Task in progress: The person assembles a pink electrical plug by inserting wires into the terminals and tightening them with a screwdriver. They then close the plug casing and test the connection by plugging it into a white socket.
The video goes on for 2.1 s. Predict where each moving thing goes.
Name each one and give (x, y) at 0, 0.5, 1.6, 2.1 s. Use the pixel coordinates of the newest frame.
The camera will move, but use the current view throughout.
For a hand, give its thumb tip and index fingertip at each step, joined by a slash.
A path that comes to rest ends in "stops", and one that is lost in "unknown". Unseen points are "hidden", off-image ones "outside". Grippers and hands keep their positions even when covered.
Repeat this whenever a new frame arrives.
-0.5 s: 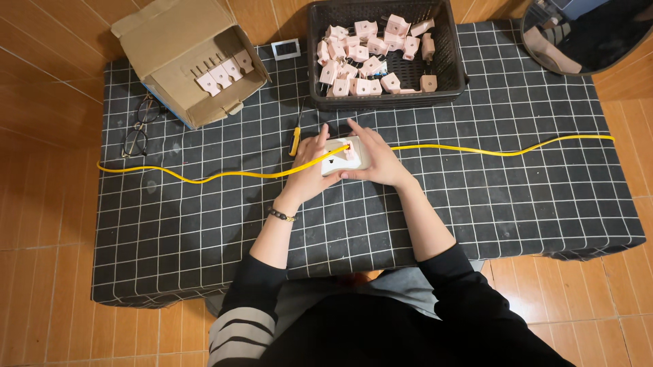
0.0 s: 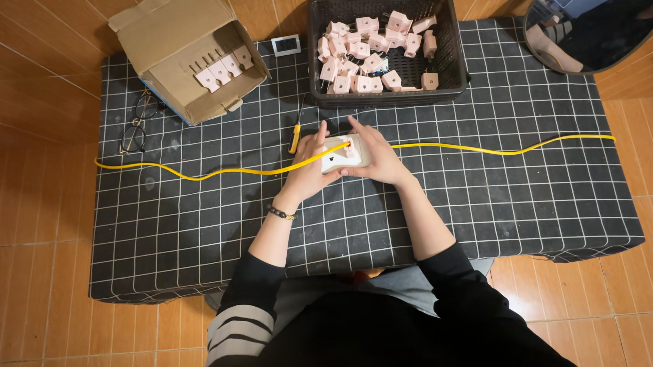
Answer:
right hand: (339, 176)/(347, 119) (338, 176)/(340, 135) (338, 175)/(344, 123) (339, 175)/(340, 135)

